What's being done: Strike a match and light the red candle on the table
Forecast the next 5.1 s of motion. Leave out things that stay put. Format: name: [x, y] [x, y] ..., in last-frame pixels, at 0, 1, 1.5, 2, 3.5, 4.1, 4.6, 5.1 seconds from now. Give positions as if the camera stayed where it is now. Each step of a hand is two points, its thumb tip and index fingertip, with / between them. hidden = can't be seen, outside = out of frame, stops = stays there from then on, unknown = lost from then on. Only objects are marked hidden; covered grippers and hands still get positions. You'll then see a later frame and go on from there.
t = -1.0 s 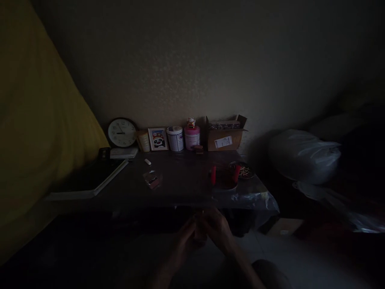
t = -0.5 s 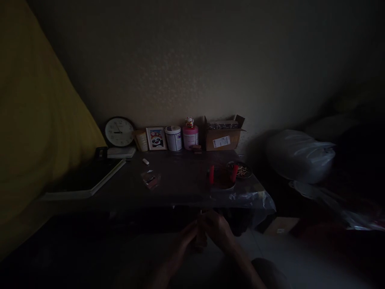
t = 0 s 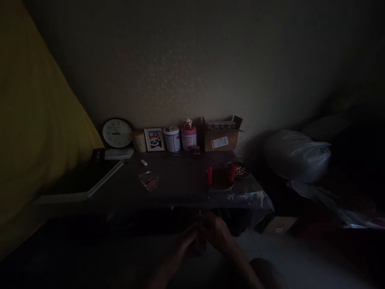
small brown matchbox: [199, 239] [191, 232] [190, 225] [188, 224] [189, 226] [189, 226] [190, 226] [194, 223]
left hand: [198, 229]/[203, 224] [190, 222]/[194, 218] [186, 223]/[188, 211] [182, 221]/[186, 209] [186, 219]/[189, 210] [184, 219]/[190, 220] [183, 220]/[185, 212] [188, 223]/[191, 213]
right hand: [202, 223]/[200, 225] [202, 215]/[202, 217] [203, 218]/[198, 213] [205, 214]/[200, 214] [190, 236]/[191, 213] [190, 236]/[190, 220] [191, 233]/[191, 218] [193, 229]/[193, 215]

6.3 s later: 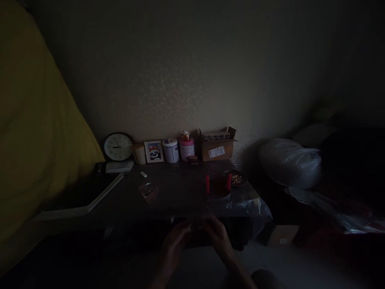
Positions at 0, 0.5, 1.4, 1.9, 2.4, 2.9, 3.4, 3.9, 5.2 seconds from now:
right hand: [202, 221]/[199, 221] [203, 220]/[201, 220] [199, 224]/[195, 220] [199, 226]/[196, 225] [198, 226]/[195, 224] [198, 226]/[194, 223] [197, 225]/[193, 223] [196, 225]/[194, 224] [215, 213]/[213, 211]

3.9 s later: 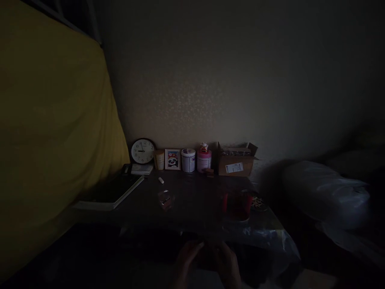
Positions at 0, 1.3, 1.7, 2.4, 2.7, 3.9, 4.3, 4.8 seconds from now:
small brown matchbox: [199, 246] [202, 248] [194, 248] [207, 249] [206, 249] [177, 252] stops
wooden matchstick: hidden hidden hidden [217, 252] [217, 254] hidden [241, 215] [239, 209]
left hand: [199, 244]/[201, 244] [201, 244]/[203, 241] [194, 246]/[195, 243] [206, 248]/[209, 242] [205, 245]/[207, 242] [174, 253]/[175, 248] [171, 262]/[173, 253] [174, 264]/[174, 257]
right hand: [212, 246]/[208, 244] [233, 239]/[230, 235] [234, 238]/[231, 235] [224, 250]/[220, 248] [226, 251]/[221, 248] unknown

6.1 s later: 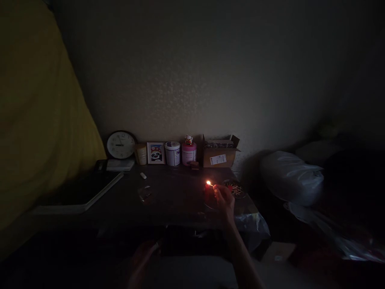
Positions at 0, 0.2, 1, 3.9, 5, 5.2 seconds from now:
small brown matchbox: [156, 246] [156, 247] [157, 245] [188, 235] hidden hidden
left hand: [154, 250]/[155, 244] [153, 250]/[154, 244] [151, 253]/[153, 245] [188, 234]/[187, 230] unknown
right hand: [216, 187]/[215, 188] [215, 187]/[214, 187] [215, 187]/[214, 187] [193, 233]/[191, 234] [181, 244]/[186, 238] [182, 244]/[187, 240]

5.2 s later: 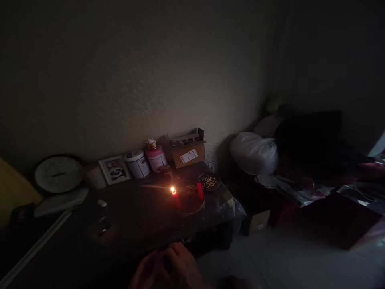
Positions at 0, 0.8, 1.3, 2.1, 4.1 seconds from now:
right hand: [157, 270]/[162, 261] [155, 270]/[155, 267] [154, 270]/[154, 267] [152, 269]/[152, 269] unknown

